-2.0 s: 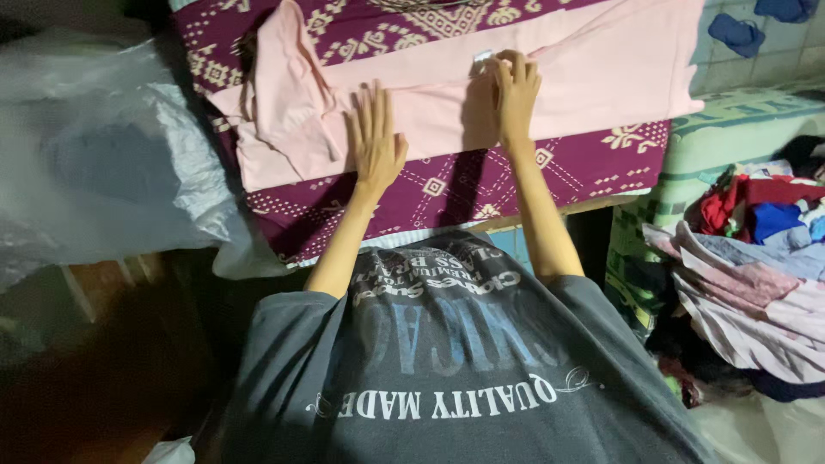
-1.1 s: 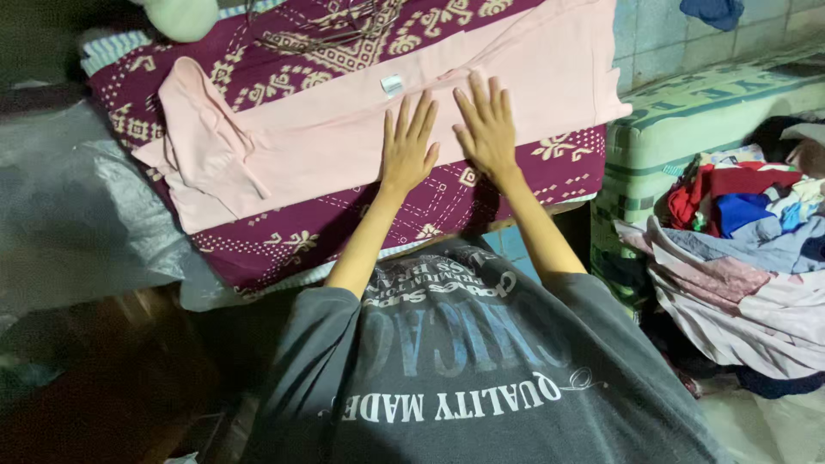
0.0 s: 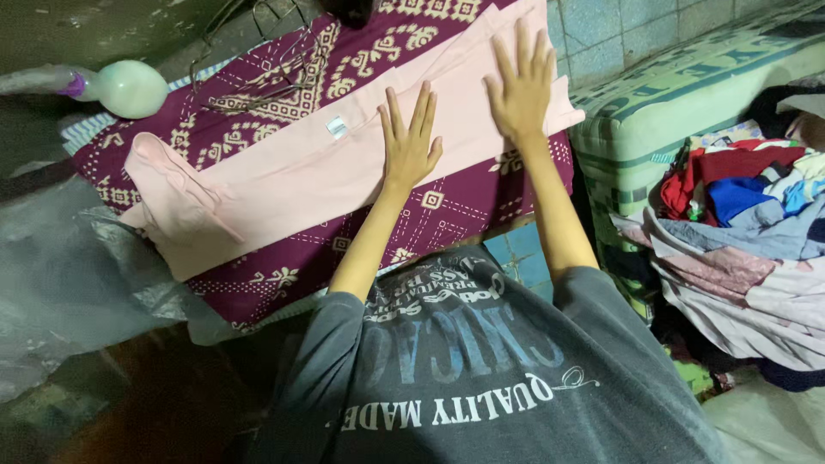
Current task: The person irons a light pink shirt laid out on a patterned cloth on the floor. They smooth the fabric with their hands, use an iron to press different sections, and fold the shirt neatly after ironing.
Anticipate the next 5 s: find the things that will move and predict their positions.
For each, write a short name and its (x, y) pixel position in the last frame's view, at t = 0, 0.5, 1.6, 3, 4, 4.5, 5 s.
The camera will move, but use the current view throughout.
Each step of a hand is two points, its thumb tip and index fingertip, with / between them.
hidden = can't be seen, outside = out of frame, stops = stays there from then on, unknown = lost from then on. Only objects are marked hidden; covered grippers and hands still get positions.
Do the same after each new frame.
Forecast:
light pink shirt: (346, 160) (342, 151) (339, 177) stops
grey corded clothes iron: (351, 9) (351, 9) outside (473, 122) (521, 107) (479, 126) (422, 121)
left hand: (439, 140)/(429, 93) (403, 146)/(391, 107) (365, 138)/(360, 105) (400, 147)/(388, 106) (439, 142)/(433, 97) (390, 164)/(371, 130) (352, 171)/(319, 147)
right hand: (480, 78)/(491, 39) (515, 83)/(532, 48) outside (443, 158)/(450, 125) (513, 92)/(541, 95) (461, 165)/(462, 133) (398, 156)/(404, 130)

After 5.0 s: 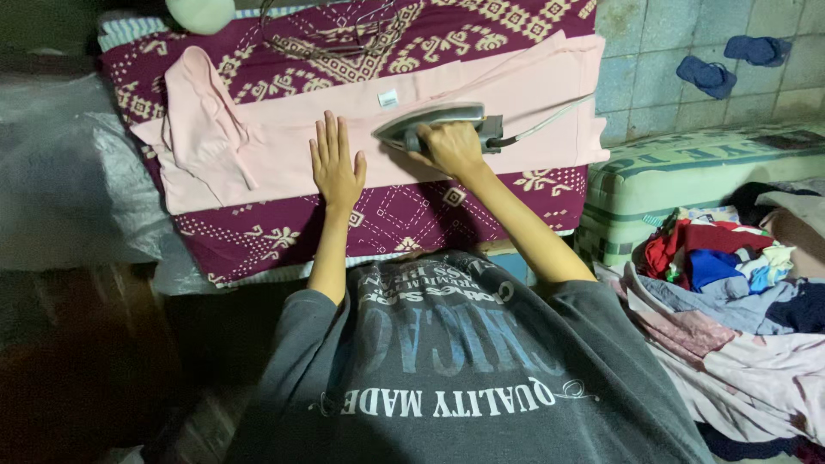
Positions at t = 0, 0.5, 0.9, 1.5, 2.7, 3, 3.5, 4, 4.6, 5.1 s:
light pink shirt: (374, 131) (374, 131) (374, 131) (374, 131) (409, 165) (420, 159) (423, 141) (431, 132) (425, 136) (425, 136)
grey corded clothes iron: (438, 130) (423, 172) (396, 152) (378, 141) (364, 183) (351, 181) (313, 183) (311, 180) (384, 179) (409, 154)
left hand: (361, 154)/(338, 120) (329, 151)/(301, 121) (328, 155)/(305, 123) (305, 164)/(283, 135) (270, 177)/(270, 182) (281, 183)/(281, 182) (297, 192)/(284, 183) (296, 194)/(286, 189) (335, 168)/(332, 145) (354, 169)/(340, 134)
right hand: (410, 152)/(423, 129) (404, 197)/(411, 180) (390, 157)/(393, 145) (365, 145)/(388, 127) (364, 186)/(372, 161) (357, 183)/(363, 159) (313, 182)/(326, 160) (311, 182)/(321, 165) (383, 192)/(381, 181) (402, 151)/(424, 145)

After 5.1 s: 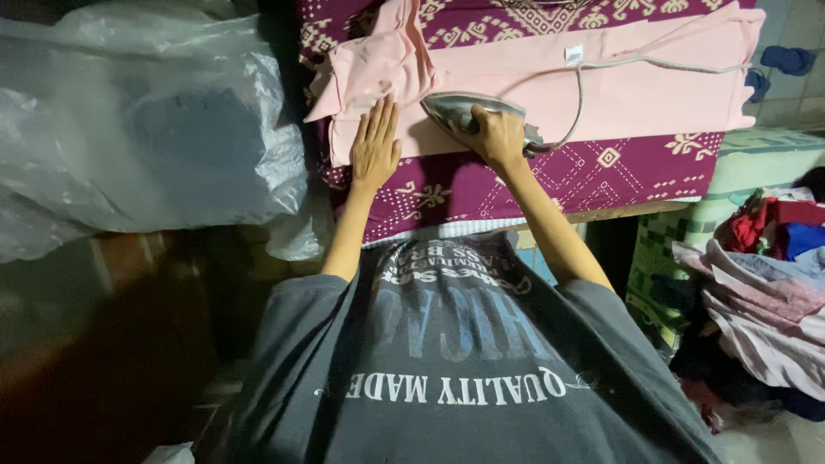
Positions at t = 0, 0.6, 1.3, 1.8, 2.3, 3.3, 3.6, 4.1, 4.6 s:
light pink shirt: (531, 90) (531, 90) (531, 90) (531, 90) (531, 90) (440, 104) (423, 114) (447, 102) (456, 98)
grey corded clothes iron: (480, 119) (478, 100) (543, 116) (573, 115) (606, 101) (537, 110) stops
left hand: (400, 143)/(392, 104) (393, 139)/(395, 98) (436, 134)/(436, 94) (441, 126)/(439, 87) (443, 127)/(435, 85) (362, 162)/(348, 138) (364, 151)/(352, 123) (380, 157)/(377, 151) (319, 151)/(333, 144)
right hand: (455, 124)/(476, 119) (439, 108)/(462, 100) (476, 145)/(487, 127) (486, 139)/(498, 134) (526, 131)/(551, 119) (288, 110)/(279, 77) (371, 89)/(367, 73) (576, 111)/(535, 90) (517, 115)/(541, 94)

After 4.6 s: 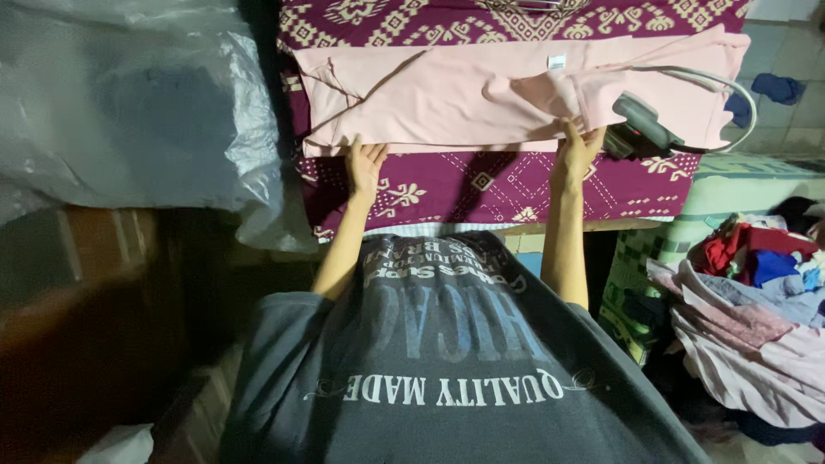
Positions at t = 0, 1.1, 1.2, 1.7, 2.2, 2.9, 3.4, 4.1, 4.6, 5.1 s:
light pink shirt: (516, 98) (502, 93) (505, 91) (496, 85) (483, 82) (486, 82) (492, 82) (485, 87) (478, 91) (491, 92)
grey corded clothes iron: (638, 129) (638, 129) (638, 129) (638, 129) (638, 129) (649, 89) (650, 100) stops
left hand: (357, 139)/(371, 133) (351, 143)/(361, 146) (368, 142)/(377, 149) (454, 137)/(465, 100) (464, 135)/(474, 96) (483, 127)/(479, 90) (487, 125)/(479, 91) (491, 130)/(505, 86) (414, 98)/(386, 56) (383, 135)/(373, 96)
right hand: (563, 121)/(589, 101) (537, 127)/(564, 115) (541, 126)/(566, 115) (540, 127)/(574, 118) (525, 126)/(547, 116) (615, 88)/(624, 77) (535, 103)/(556, 83) (529, 104)/(548, 82) (480, 124)/(505, 85) (391, 60)/(402, 46)

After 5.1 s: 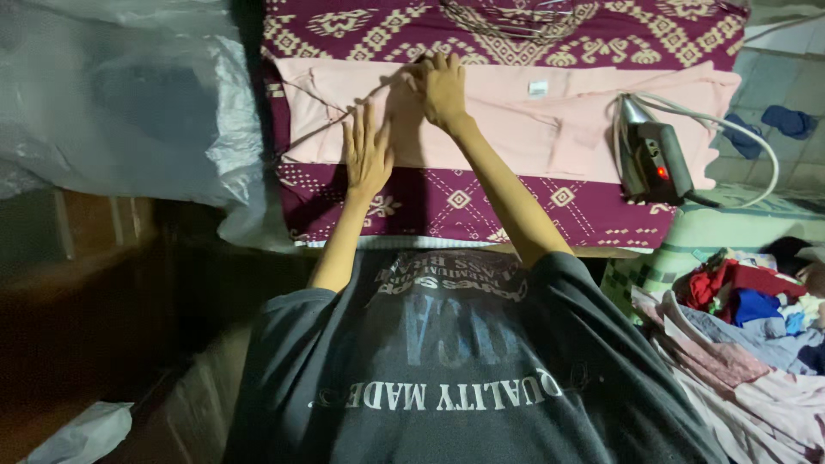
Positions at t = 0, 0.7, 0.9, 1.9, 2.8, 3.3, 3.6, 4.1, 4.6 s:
light pink shirt: (500, 119) (495, 110) (500, 113) (535, 123) stops
grey corded clothes iron: (650, 152) (650, 152) (650, 152) (650, 152) (663, 145) (625, 168) (546, 140) (524, 158) (465, 109)
left hand: (390, 147)/(385, 109) (400, 145)/(385, 108) (410, 146)/(388, 109) (422, 124)/(409, 78) (435, 137)/(425, 95) (441, 136)/(432, 97) (443, 134)/(432, 94) (437, 132)/(429, 95) (410, 142)/(391, 106)
right hand: (407, 77)/(418, 65) (418, 86)/(412, 82) (422, 72)/(421, 74) (445, 135)/(469, 101) (633, 141)/(674, 134) (606, 160)/(625, 155) (520, 143)/(533, 125) (495, 169)/(503, 149) (457, 100)/(467, 81)

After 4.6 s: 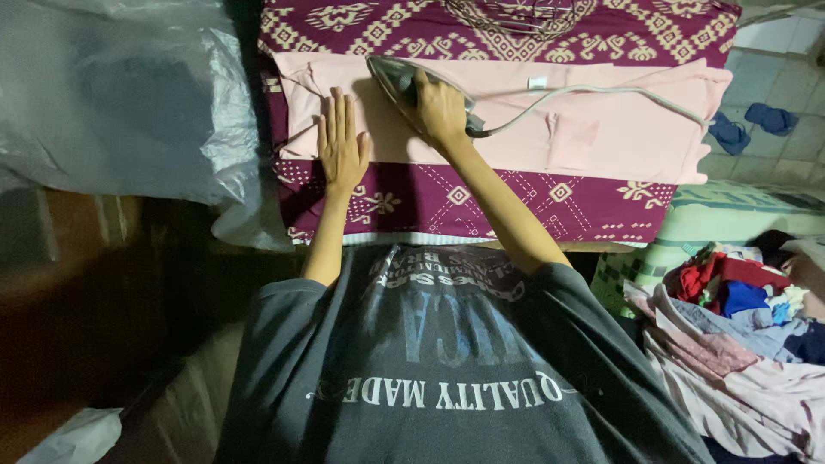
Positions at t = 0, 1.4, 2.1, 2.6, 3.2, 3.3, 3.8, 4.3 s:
grey corded clothes iron: (418, 98) (327, 132) (408, 129) (364, 79) (447, 110) (453, 101) (577, 152) (643, 166)
left hand: (366, 133)/(344, 95) (272, 137)/(236, 111) (347, 105)/(327, 63) (340, 107)/(320, 67) (405, 116)/(406, 76) (405, 117)/(408, 77) (404, 110)/(408, 70) (520, 151)/(530, 114)
right hand: (414, 90)/(423, 70) (321, 144)/(335, 125) (409, 132)/(431, 131) (363, 79)/(383, 60) (442, 111)/(463, 118) (446, 100)/(464, 109) (539, 153)/(555, 152) (586, 160)/(592, 162)

